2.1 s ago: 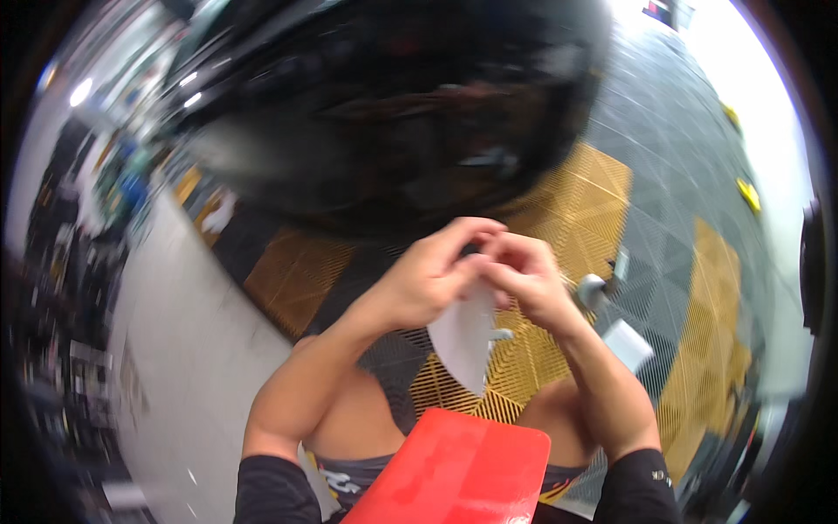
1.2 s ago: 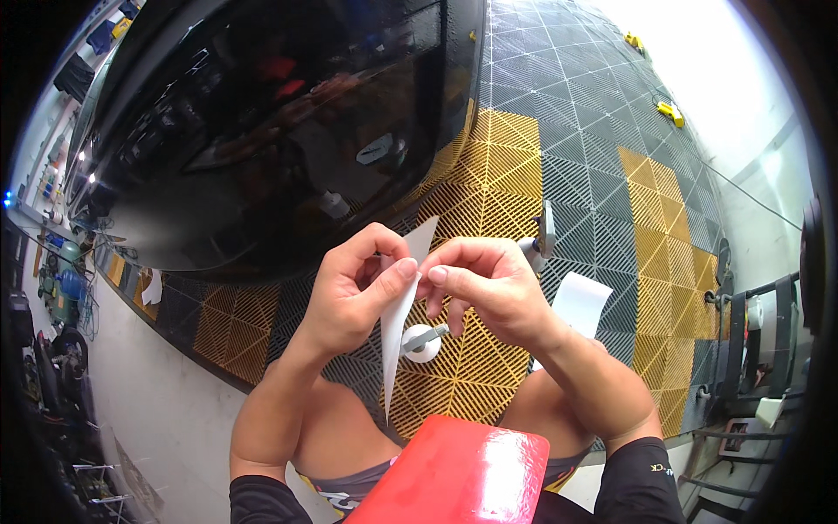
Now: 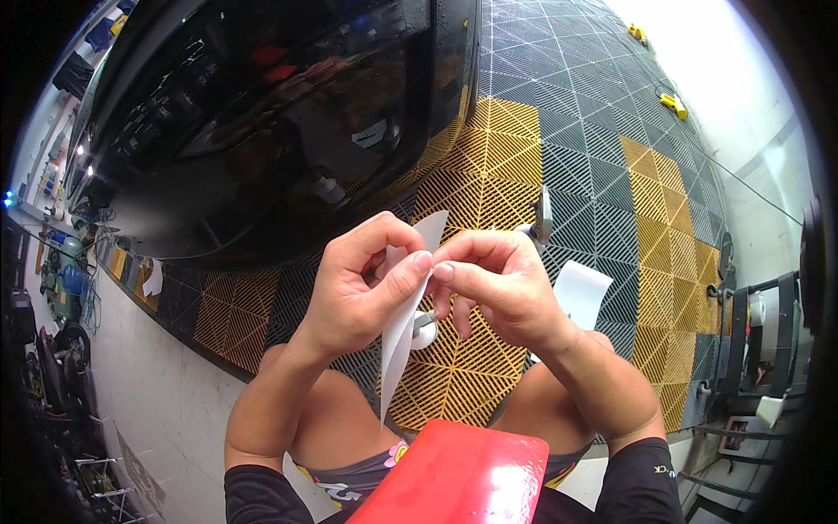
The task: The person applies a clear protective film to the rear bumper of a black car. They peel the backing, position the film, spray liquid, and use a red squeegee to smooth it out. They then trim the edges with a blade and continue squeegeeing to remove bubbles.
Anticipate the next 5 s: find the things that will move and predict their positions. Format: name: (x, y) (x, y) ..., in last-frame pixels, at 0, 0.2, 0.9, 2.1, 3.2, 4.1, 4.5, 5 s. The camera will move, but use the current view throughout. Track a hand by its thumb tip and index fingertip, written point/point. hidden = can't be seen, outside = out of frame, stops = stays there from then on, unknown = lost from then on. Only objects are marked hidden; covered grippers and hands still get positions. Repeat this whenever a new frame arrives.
clear protective film: (401, 317) (402, 319) (421, 320) (426, 320) (431, 317) (438, 317) stops
white backing sheet: (401, 320) (402, 321) (421, 323) (426, 322) (431, 319) (438, 319) stops
right hand: (444, 264)/(425, 273) (442, 267)/(424, 271) (451, 264)/(432, 267) (454, 271)/(435, 274) (460, 264)/(441, 268) (463, 261)/(447, 266) stops

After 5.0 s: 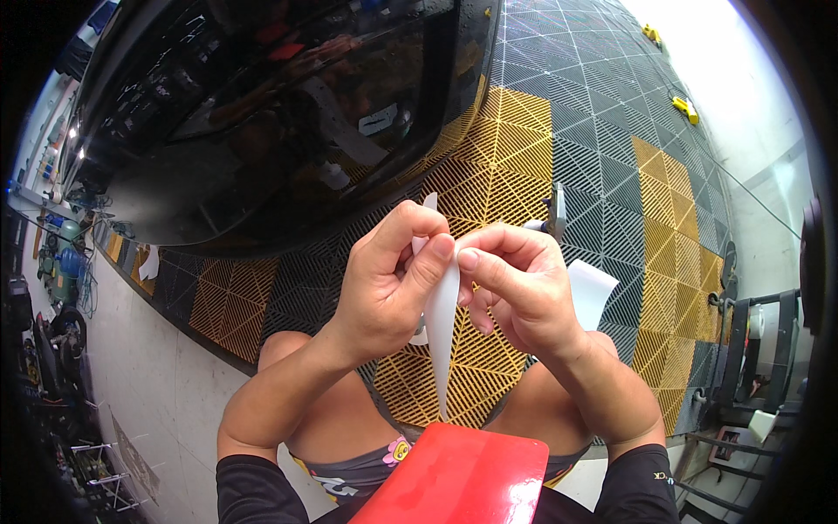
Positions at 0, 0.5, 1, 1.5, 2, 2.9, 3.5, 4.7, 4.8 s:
clear protective film: (441, 309) (443, 310) (441, 314) (441, 316) (435, 314) (424, 325) (423, 325) (420, 324) (416, 323)
white backing sheet: (441, 312) (440, 312) (438, 314) (439, 316) (433, 314) (424, 326) (422, 326) (419, 325) (415, 324)
left hand: (449, 242)/(449, 244) (450, 243)/(449, 248) (446, 248)/(446, 253) (446, 244)/(449, 249) (448, 247)/(445, 250) (445, 257)/(440, 258) stops

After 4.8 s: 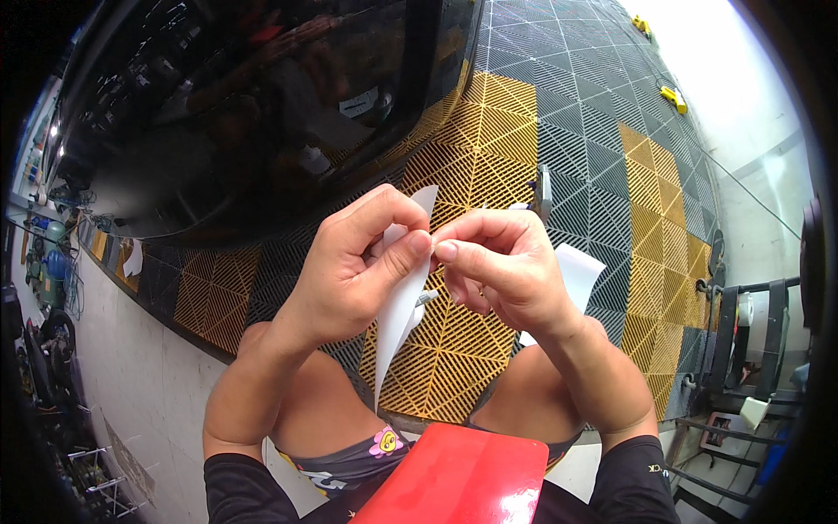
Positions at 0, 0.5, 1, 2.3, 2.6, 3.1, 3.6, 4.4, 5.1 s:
clear protective film: (398, 307) (414, 298) (420, 275) hidden (121, 330) (124, 324) (77, 326) (121, 334) (201, 311)
white backing sheet: (398, 309) (414, 304) (419, 278) (483, 311) stops
spray bottle with green label: (524, 210) (524, 210) (524, 210) (524, 210) (522, 231) (536, 458) (447, 420) (518, 273) (524, 255)
left hand: (427, 242)/(421, 246) (430, 233)/(423, 219) (426, 214)/(430, 216) unknown
right hand: (446, 240)/(427, 249) (448, 238)/(432, 245) (431, 211)/(432, 221) (527, 301)/(538, 285) (503, 197)/(517, 171) (539, 376)/(487, 325) (472, 408)/(398, 361) (513, 223)/(512, 185) (532, 152)/(527, 153)

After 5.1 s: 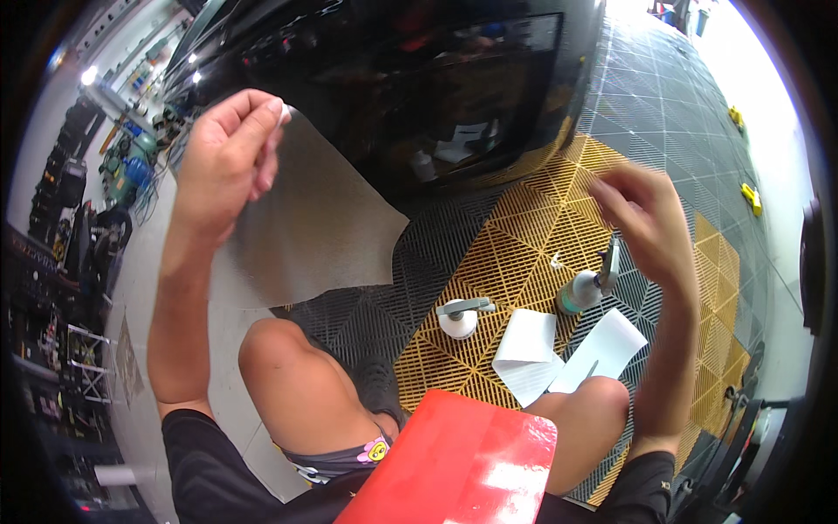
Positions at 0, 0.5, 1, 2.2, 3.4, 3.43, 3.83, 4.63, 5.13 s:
clear protective film: (314, 220) (410, 223) (457, 208) (441, 88) (433, 63) (432, 63) (443, 87) (424, 87) (428, 82)
left hand: (278, 99)/(288, 119) (375, 109)/(402, 126) (434, 158)/(432, 125) (295, 98)/(296, 93) (301, 96)/(296, 93) (299, 96)/(295, 94) (284, 131)/(284, 132) (292, 104)/(293, 102) (291, 94)/(289, 95)
right hand: (597, 192)/(595, 196) (385, 113)/(403, 152) (476, 121)/(480, 133) (561, 42)/(560, 40) (554, 28)/(550, 26) (554, 28)/(550, 27) (583, 61)/(574, 59) (555, 35)/(549, 36) (551, 25)/(550, 26)

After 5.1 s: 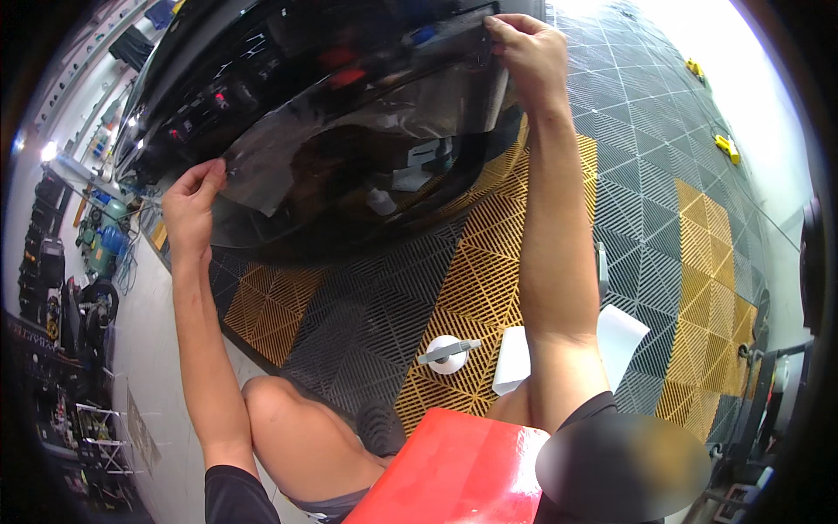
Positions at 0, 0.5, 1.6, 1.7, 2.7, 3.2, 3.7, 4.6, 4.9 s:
clear protective film: (360, 118) (366, 114) (366, 110) (365, 108) (347, 117) (376, 104) (384, 99) (344, 129) (335, 136)
left hand: (221, 164)/(222, 163) (221, 159)/(223, 157) (222, 156)/(223, 155) (224, 153)/(223, 155) (238, 149)/(219, 162) (224, 150)/(210, 163) (217, 152)/(205, 164) (203, 157)/(204, 163) (200, 160)/(202, 162)
right hand: (487, 19)/(487, 21) (493, 10)/(491, 17) (490, 1)/(496, 12) (495, 7)/(507, 20) (506, 38)/(500, 34) (489, 58)/(486, 23) (477, 52)/(493, 10) outside (551, 256)/(498, 235)

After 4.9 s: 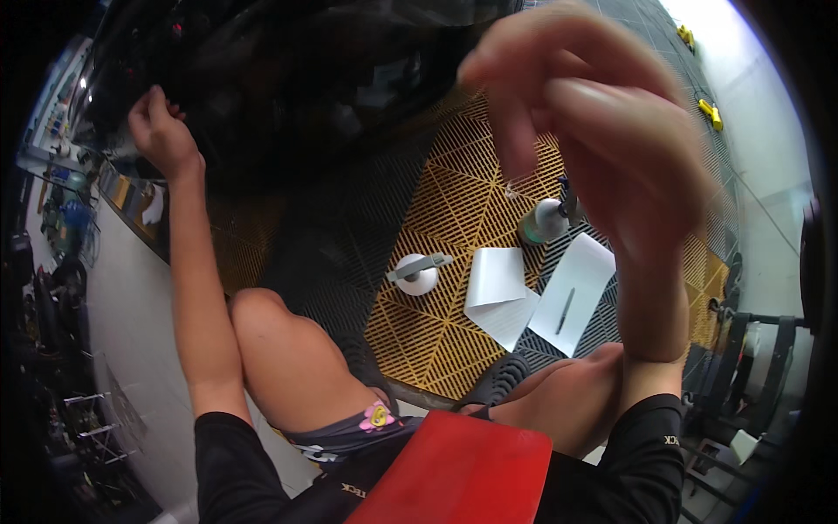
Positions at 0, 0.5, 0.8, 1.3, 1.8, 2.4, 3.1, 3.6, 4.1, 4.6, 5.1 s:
clear protective film: (301, 33) (307, 32) (338, 16) (337, 18) (333, 23) (334, 18) (342, 8) (334, 2) stops
spray bottle with green label: (545, 221) (545, 221) (543, 216) outside (472, 194) (511, 157) (531, 198) (524, 192) stops
left hand: (155, 88)/(157, 91) (162, 89)/(164, 92) (177, 81)/(173, 88) (180, 89)/(174, 92) (175, 97)/(175, 97) (179, 96)/(186, 94) (211, 72)/(205, 72) (174, 71)/(133, 72) (190, 68)/(149, 66) (215, 49)/(170, 36) (198, 67)/(161, 55)
right hand: (553, 117)/(491, 94) (549, 278)/(563, 262) (539, 178)/(552, 157) (578, 25)/outside (441, 122)/(406, 39) (560, 73)/(565, 57) (544, 171)/(578, 166) (533, 134)/outside (385, 381)/(260, 269) (411, 289)/(454, 230) (426, 234)/(436, 237)

